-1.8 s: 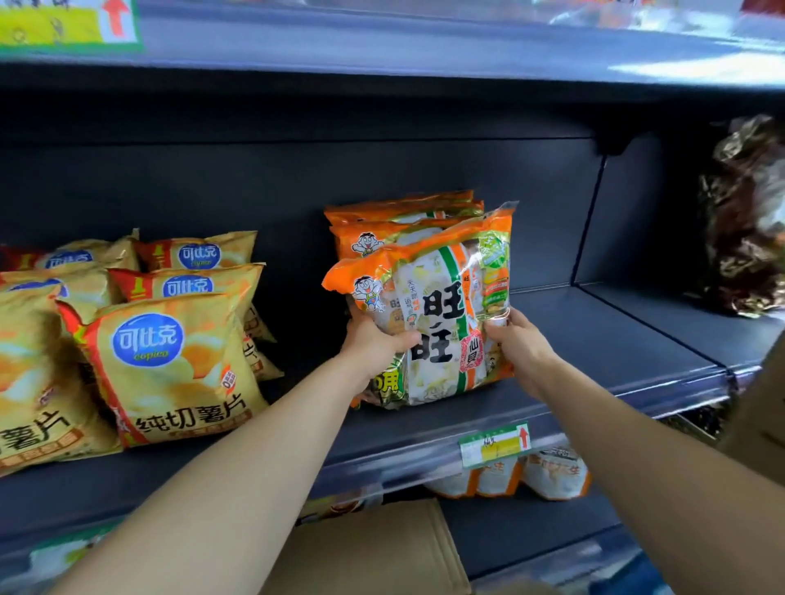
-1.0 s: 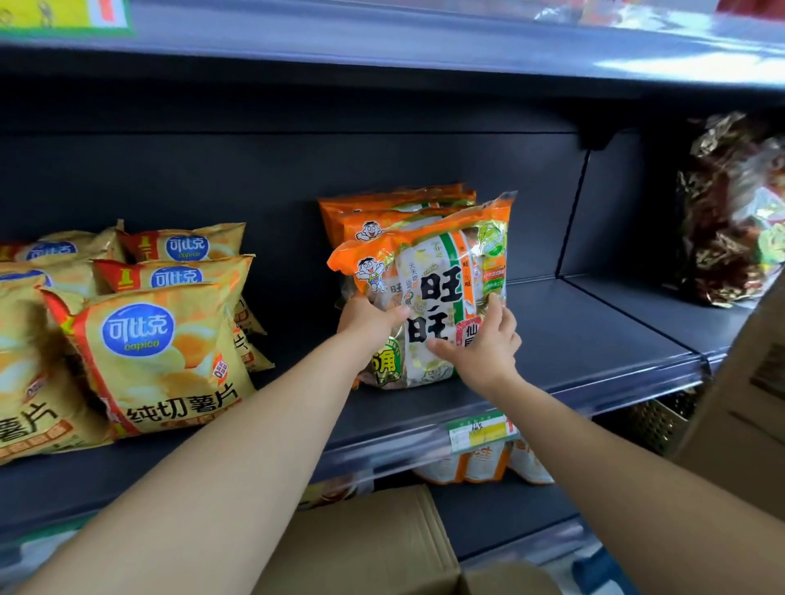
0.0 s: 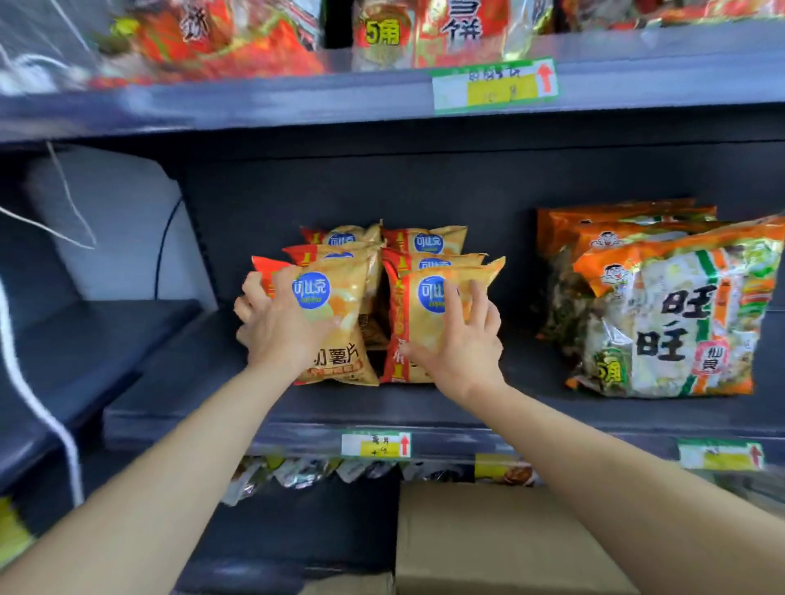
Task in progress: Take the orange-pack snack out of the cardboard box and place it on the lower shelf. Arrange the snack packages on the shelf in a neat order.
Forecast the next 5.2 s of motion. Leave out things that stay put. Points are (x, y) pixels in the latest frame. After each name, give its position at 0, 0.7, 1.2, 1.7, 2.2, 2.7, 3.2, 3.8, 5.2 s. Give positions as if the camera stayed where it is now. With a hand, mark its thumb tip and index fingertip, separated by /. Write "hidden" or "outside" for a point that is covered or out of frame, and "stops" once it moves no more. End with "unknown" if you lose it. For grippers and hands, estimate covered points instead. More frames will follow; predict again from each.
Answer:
orange rice cracker bag: (681, 315) (681, 315) (681, 315) (688, 316) (639, 314) stops
yellow potato chip bag: (321, 319) (338, 322) (337, 321) (330, 321) stops
red rice cracker bag: (208, 37) (208, 37) (208, 37) (208, 37) (208, 37) (208, 37) (208, 37) (208, 37) (230, 1)
left hand: (337, 317)/(290, 272) (347, 327)/(290, 272) (348, 328)/(297, 287) (521, 331)/(505, 294) (573, 158)/(614, 140) outside outside outside (218, 43)/outside
right hand: (402, 340)/(446, 278) (408, 337)/(452, 270) (454, 339)/(484, 285) (611, 349)/(638, 317) (681, 151)/(667, 136) outside outside outside (379, 12)/(387, 30)

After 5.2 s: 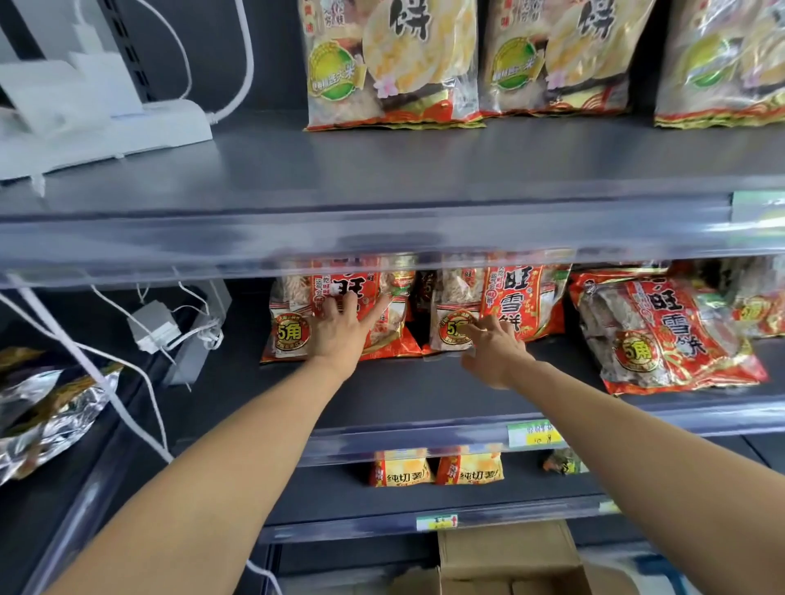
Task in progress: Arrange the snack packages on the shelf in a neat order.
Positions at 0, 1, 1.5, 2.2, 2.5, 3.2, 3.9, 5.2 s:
red rice cracker bag: (669, 331) (669, 331) (669, 331) (669, 331) (669, 331) (668, 327) (653, 302) (666, 292)
red rice cracker bag: (754, 298) (754, 298) (754, 298) (754, 298) (754, 298) (754, 298) (754, 298) outside
left hand: (339, 340)/(381, 285) (368, 354)/(395, 327) (345, 358)/(363, 338) (468, 365)/(479, 350) (592, 382)/(601, 368) (651, 354)/(603, 339) (631, 357)/(634, 328) (662, 351)/(660, 311)
right hand: (464, 353)/(459, 328) (468, 351)/(461, 325) (461, 361)/(447, 329) (553, 376)/(540, 347) (679, 395)/(666, 371) (714, 380)/(677, 367) (662, 356)/(640, 334) (749, 355)/(727, 330)

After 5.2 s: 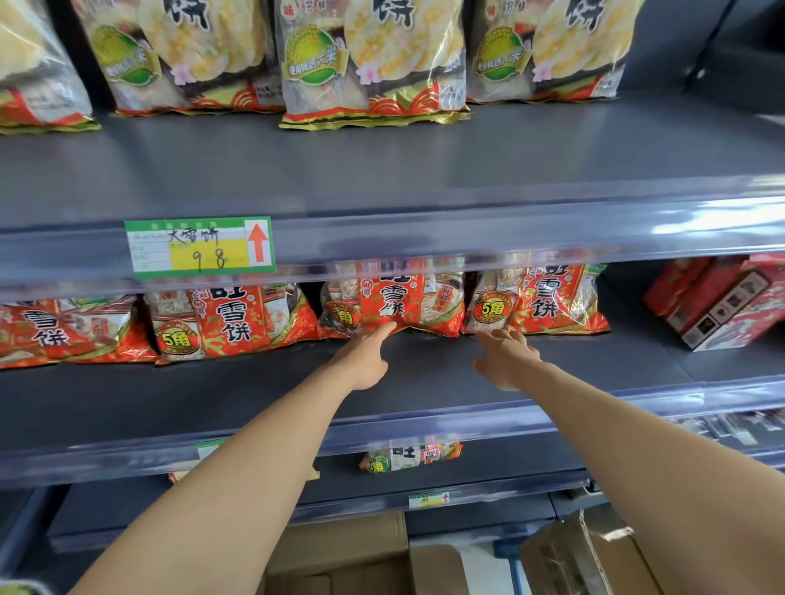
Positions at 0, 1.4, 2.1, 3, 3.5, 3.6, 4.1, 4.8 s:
red rice cracker bag: (395, 297) (374, 309) (374, 309) hidden hidden hidden hidden hidden
red rice cracker bag: (537, 298) (406, 343) hidden hidden hidden hidden hidden hidden
large snow cracker bag: (37, 61) (37, 61) outside (9, 13) outside stops
large snow cracker bag: (184, 52) (184, 52) outside outside outside outside stops
large snow cracker bag: (373, 59) (373, 59) (373, 59) (373, 59) outside outside outside outside
large snow cracker bag: (552, 47) (552, 47) (552, 47) (552, 47) (552, 47) (552, 47) outside outside
left hand: (382, 359)/(395, 316) outside outside/(7, 80) outside (187, 56)/(202, 17) (210, 56)/(227, 23) (289, 63)/(321, 3) (386, 54)/outside
right hand: (478, 360)/(475, 332) (20, 64)/(43, 29) (119, 108)/(120, 51) (203, 46)/(210, 38) (351, 109)/(353, 115) (352, 108)/(353, 113) (479, 21)/outside (495, 16)/outside

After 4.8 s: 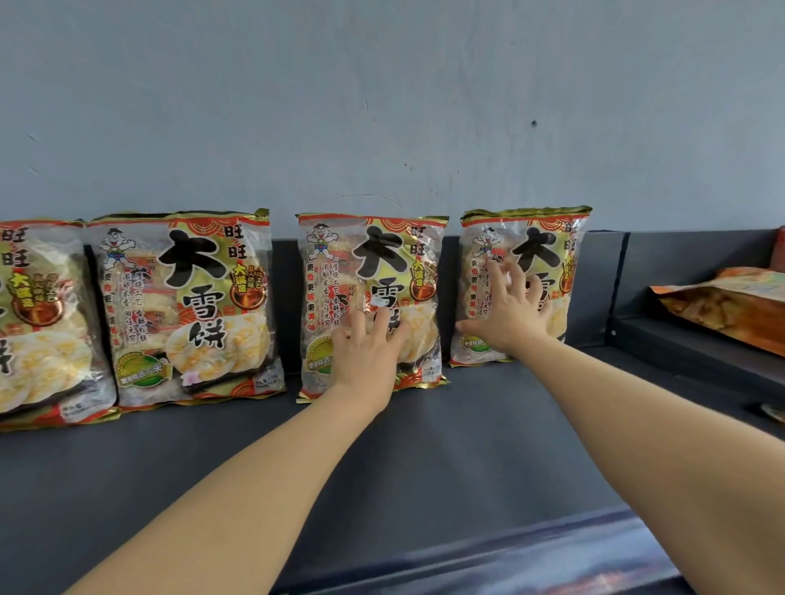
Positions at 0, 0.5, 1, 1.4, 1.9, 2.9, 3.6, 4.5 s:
large snow cracker bag: (519, 286) (521, 286) (513, 289) (513, 287) (513, 288) (531, 285) (513, 295) (518, 314)
left hand: (378, 357)/(405, 306) (402, 352)/(413, 302) (403, 346)/(394, 291) (385, 319)/(355, 268) (388, 322)/(356, 268) (386, 324)/(356, 272) (385, 326)/(355, 273) (335, 343)/(326, 278)
right hand: (457, 322)/(490, 258) (467, 305)/(509, 252) (470, 307)/(503, 256) (470, 308)/(523, 250) (459, 317)/(520, 261) (486, 293)/(498, 261) (474, 296)/(470, 273) (409, 337)/(408, 303)

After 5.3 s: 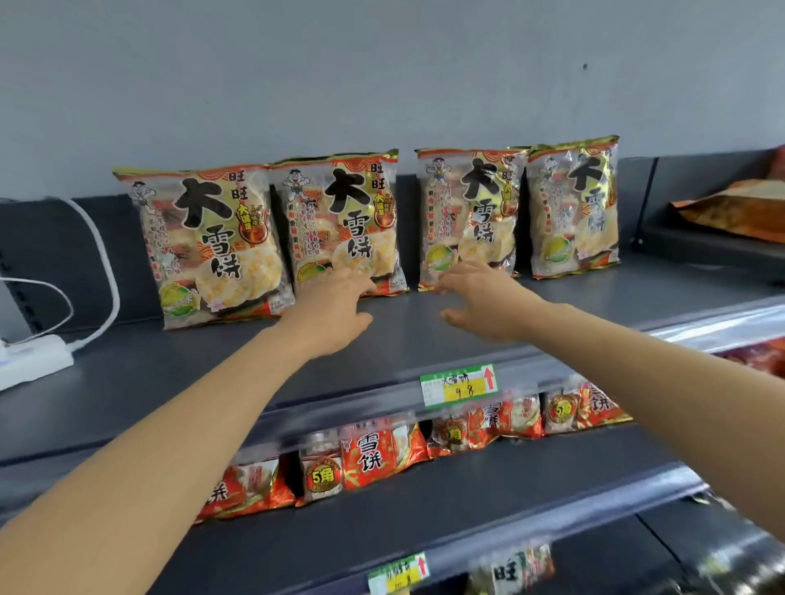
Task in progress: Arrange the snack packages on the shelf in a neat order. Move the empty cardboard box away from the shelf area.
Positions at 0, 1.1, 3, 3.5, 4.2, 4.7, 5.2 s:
left hand: (373, 312)/(378, 285) outside outside unknown
right hand: (440, 310)/(434, 288) outside outside unknown

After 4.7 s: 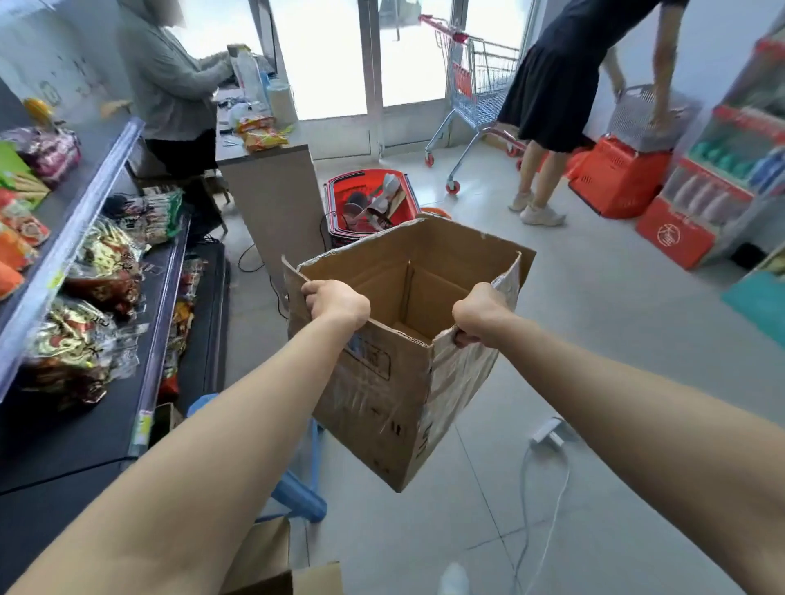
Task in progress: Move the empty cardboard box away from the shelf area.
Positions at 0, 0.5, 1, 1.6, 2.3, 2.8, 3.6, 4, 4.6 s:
empty worn cardboard box: (405, 337) (443, 301) (414, 252) (475, 231) (555, 177) (657, 164) (759, 195) (757, 236) (747, 253)
left hand: (346, 313)/(295, 290) (391, 275)/(358, 255) (382, 224)/(357, 208) (449, 201)/(424, 185) (546, 147)/(528, 137) (645, 143)/(639, 143) (727, 180)/(750, 168) (720, 217)/(739, 211) (699, 231)/(713, 229)
right hand: (462, 311)/(467, 312) (501, 280)/(493, 291) (472, 244)/(460, 247) (525, 222)/(519, 230) (600, 173)/(609, 178) (681, 165)/(689, 170) (756, 197)/(757, 204) (740, 240)/(743, 243) (724, 247)/(723, 256)

